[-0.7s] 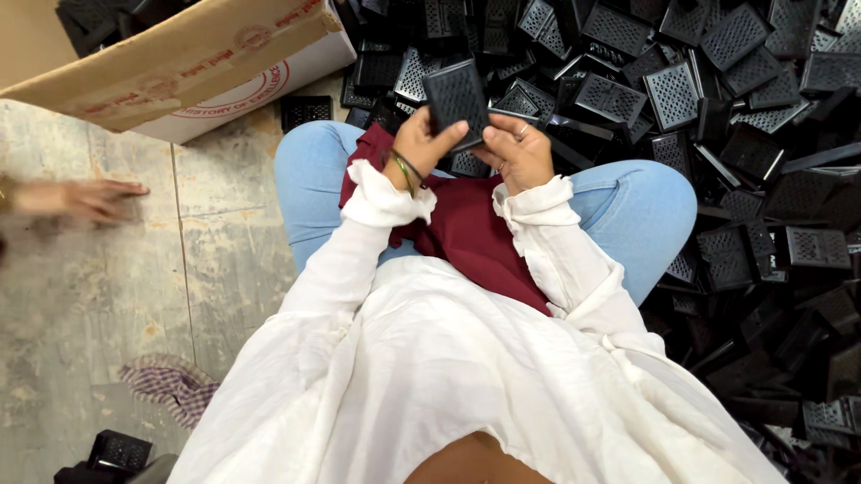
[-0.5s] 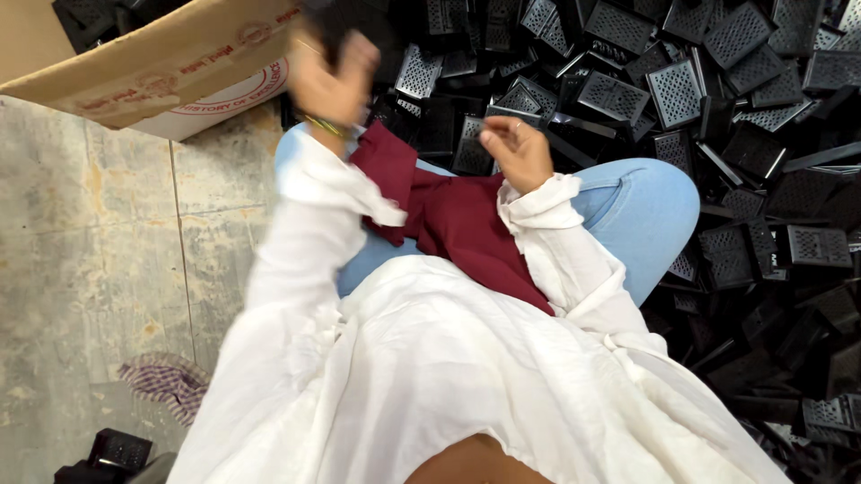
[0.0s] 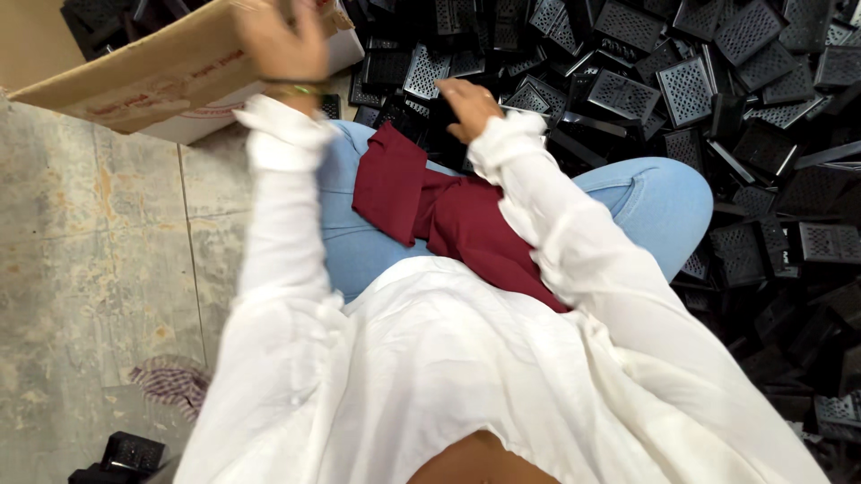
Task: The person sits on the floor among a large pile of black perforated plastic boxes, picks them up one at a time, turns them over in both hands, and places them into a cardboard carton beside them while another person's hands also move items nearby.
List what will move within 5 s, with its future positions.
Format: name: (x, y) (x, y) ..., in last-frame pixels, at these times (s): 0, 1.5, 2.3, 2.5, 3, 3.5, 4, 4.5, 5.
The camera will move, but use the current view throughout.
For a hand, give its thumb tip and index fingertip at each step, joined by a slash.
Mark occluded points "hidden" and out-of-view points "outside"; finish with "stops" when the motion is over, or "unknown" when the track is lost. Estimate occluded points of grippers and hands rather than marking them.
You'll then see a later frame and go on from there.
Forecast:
black perforated plastic box: hidden (486, 112) (442, 128) (445, 122) (442, 131) (448, 136) (448, 136) (445, 131) (429, 130)
right hand: (453, 126)/(439, 88) (488, 113)/(511, 92) (443, 168)/(454, 132) (442, 165)/(455, 124) (445, 169)/(457, 132) (445, 170)/(460, 131) (449, 171)/(460, 135) (442, 177)/(455, 137) (467, 150)/(452, 140)

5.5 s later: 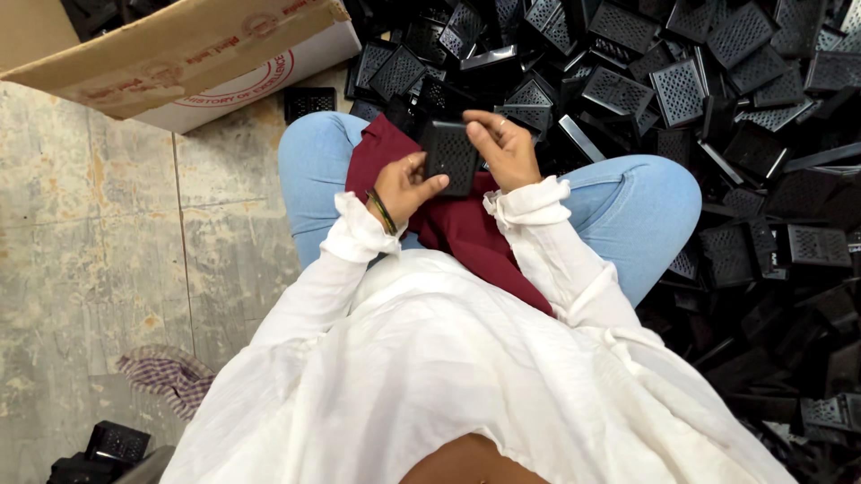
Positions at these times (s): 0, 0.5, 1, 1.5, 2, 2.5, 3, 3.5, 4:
black plastic box half: (488, 59) (487, 61) (430, 117) (387, 142) (426, 126) (436, 120) (425, 117) hidden hidden
black perforated plastic box cover: hidden hidden hidden (472, 68) (458, 121) (447, 120) (432, 114) hidden hidden
right hand: (473, 131)/(468, 118) (499, 73)/(499, 34) (437, 126)/(445, 108) (445, 96)/(449, 83) (448, 144)/(462, 106) (434, 154)/(450, 120) (464, 139)/(456, 124) (615, 376)/(614, 369) (582, 431)/(563, 431)

